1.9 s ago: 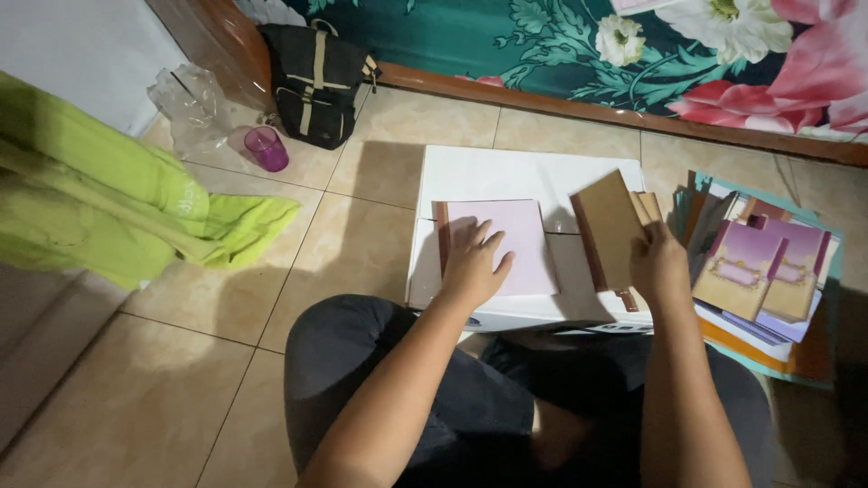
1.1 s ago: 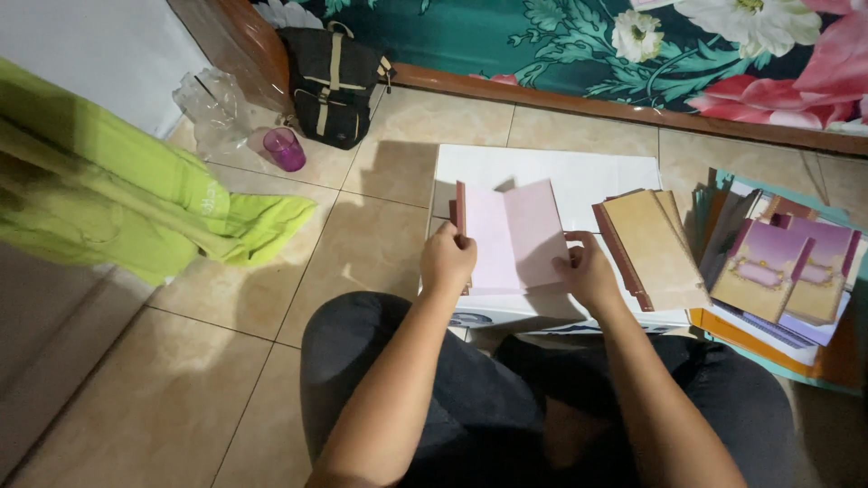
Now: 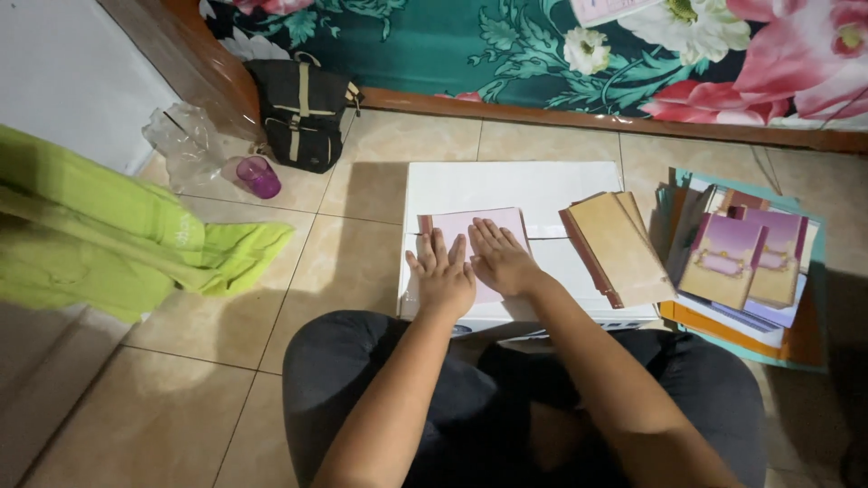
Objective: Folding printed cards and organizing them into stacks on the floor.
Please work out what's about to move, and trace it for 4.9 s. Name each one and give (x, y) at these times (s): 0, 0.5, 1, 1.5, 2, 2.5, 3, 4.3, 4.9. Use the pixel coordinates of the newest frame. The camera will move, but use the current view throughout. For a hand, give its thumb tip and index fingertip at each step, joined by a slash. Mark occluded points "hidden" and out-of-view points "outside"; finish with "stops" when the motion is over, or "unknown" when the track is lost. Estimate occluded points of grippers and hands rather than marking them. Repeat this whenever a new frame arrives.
tan and pink folded card: (617, 249) (617, 249) (596, 233) (498, 239) (489, 237) (466, 260) (470, 248) stops
tan and pink folded card: hidden hidden hidden (615, 247) (615, 247) (615, 247) (615, 247) (615, 247) (607, 231)
left hand: (466, 264)/(461, 238) (465, 261)/(460, 236) (479, 267)/(477, 244) (524, 266)/(505, 278) (486, 243)/(471, 255) (451, 267)/(449, 238) (448, 268)/(448, 237) (462, 269)/(457, 240) (486, 255)/(486, 239)
right hand: (476, 262)/(475, 230) (591, 268)/(646, 236) (624, 248)/(635, 244) (504, 276)/(517, 254) (537, 243)/(544, 248) (521, 286)/(549, 267) (465, 245)/(467, 213) (623, 264)/(657, 245) (629, 244)/(640, 237)

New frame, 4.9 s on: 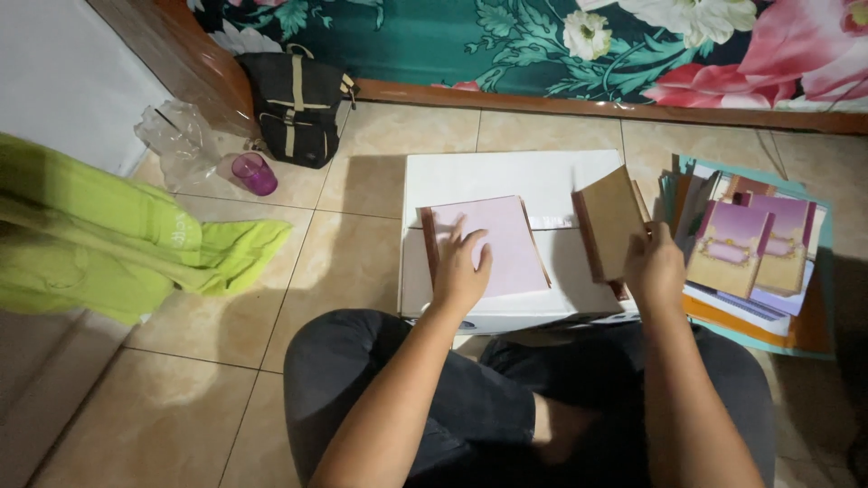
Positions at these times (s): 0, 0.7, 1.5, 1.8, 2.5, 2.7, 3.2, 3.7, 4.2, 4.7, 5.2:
tan and pink folded card: (612, 225) (520, 231) (470, 257) (469, 252) (469, 252) (469, 252) (469, 252) (469, 252) hidden hidden hidden
tan and pink folded card: hidden (627, 242) (627, 242) (627, 242) (627, 242) (624, 236) (519, 249) (505, 248) (477, 257) stops
left hand: (488, 250)/(487, 233) (496, 240)/(491, 237) (445, 260)/(440, 232) (449, 261)/(443, 234) (455, 255)/(441, 233) (456, 256)/(442, 233) (520, 263)/(509, 278) (501, 249)/(489, 287) (440, 259)/(424, 245) (455, 267)/(452, 237) (453, 263)/(450, 231)
right hand: (633, 238)/(645, 230) (525, 271)/(530, 256) (528, 274)/(529, 257) (466, 256)/(471, 223) (621, 270)/(662, 235) (606, 258)/(660, 235) (562, 256)/(579, 246) (537, 256)/(523, 255) (533, 270)/(544, 253) (488, 291)/(486, 249) (491, 305)/(482, 274)

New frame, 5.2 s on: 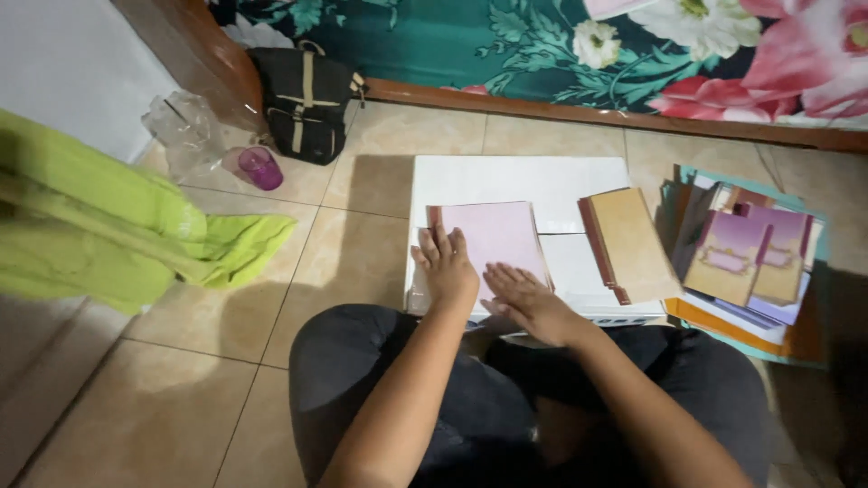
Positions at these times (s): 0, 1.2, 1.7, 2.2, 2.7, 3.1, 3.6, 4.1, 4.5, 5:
tan and pink folded card: (631, 245) (622, 233) (531, 237) (487, 253) (481, 250) (481, 250) (481, 250) (481, 250) (481, 250) hidden
tan and pink folded card: hidden hidden (628, 247) (628, 247) (628, 247) (628, 247) (628, 247) (600, 237) (519, 229) (483, 252)
left hand: (458, 262)/(455, 231) (471, 260)/(475, 241) (513, 250)/(519, 255) (455, 259)/(436, 223) (457, 261)/(457, 237) (458, 257)/(457, 234) (458, 260)/(459, 238) (489, 259)/(489, 243) (524, 259)/(523, 265) (448, 268)/(428, 237)
right hand: (496, 303)/(486, 273) (630, 254)/(656, 233) (540, 255)/(556, 243) (534, 275)/(553, 243) (472, 247)/(477, 209) (496, 310)/(492, 272) (604, 262)/(665, 242) (634, 250)/(649, 242) (511, 266)/(526, 243) (532, 273)/(544, 250)

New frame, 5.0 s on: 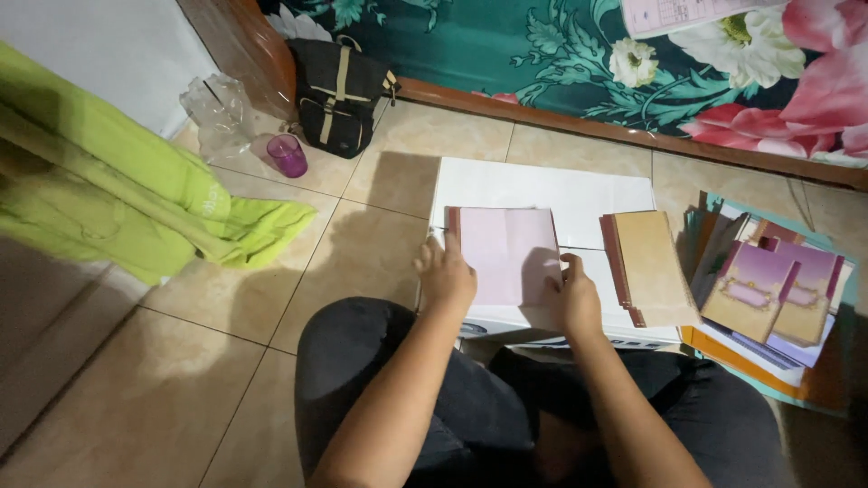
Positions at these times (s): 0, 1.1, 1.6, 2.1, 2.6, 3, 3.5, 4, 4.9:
tan and pink folded card: (650, 268) (650, 268) (663, 247) (612, 204) (486, 257) (504, 249) stops
tan and pink folded card: hidden hidden hidden (659, 264) (659, 264) (659, 264) (659, 264) (659, 264) (645, 248)
left hand: (465, 269)/(449, 236) (467, 269)/(466, 238) (468, 265)/(467, 236) (520, 242)/(505, 235) (468, 257)/(444, 207) (474, 258)/(465, 236) (471, 261)/(466, 236) (490, 265)/(473, 241) (490, 260)/(482, 241)
right hand: (549, 283)/(563, 261) (626, 281)/(665, 256) (659, 291)/(676, 272) (624, 266)/(611, 267) (547, 290)/(556, 276) (498, 278)/(497, 243) (504, 291)/(493, 285) (540, 272)/(556, 245) (635, 281)/(687, 254)

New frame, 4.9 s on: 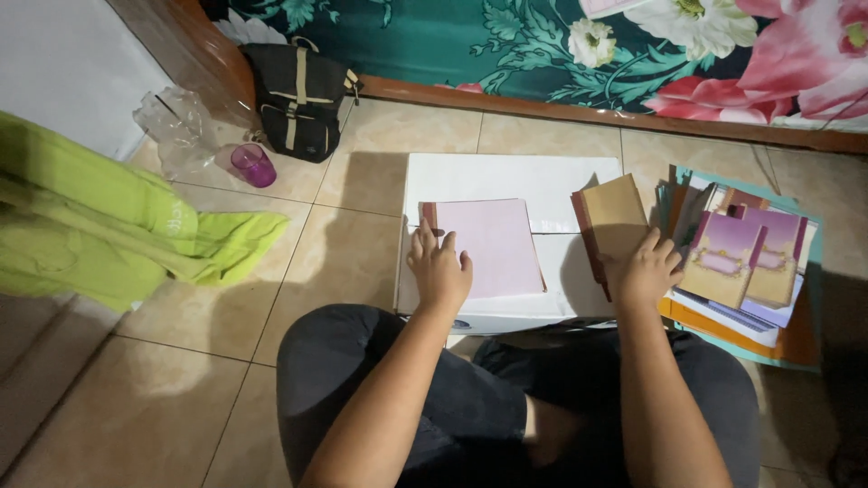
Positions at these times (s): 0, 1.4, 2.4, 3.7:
tan and pink folded card: (616, 228) (512, 220) (479, 249) (479, 249)
left hand: (463, 254)/(453, 236) (509, 247)/(496, 269) (454, 267)/(444, 237) (451, 260)/(445, 231)
right hand: (609, 261)/(656, 230) (520, 255)/(532, 242) (478, 270)/(477, 243) (598, 256)/(639, 258)

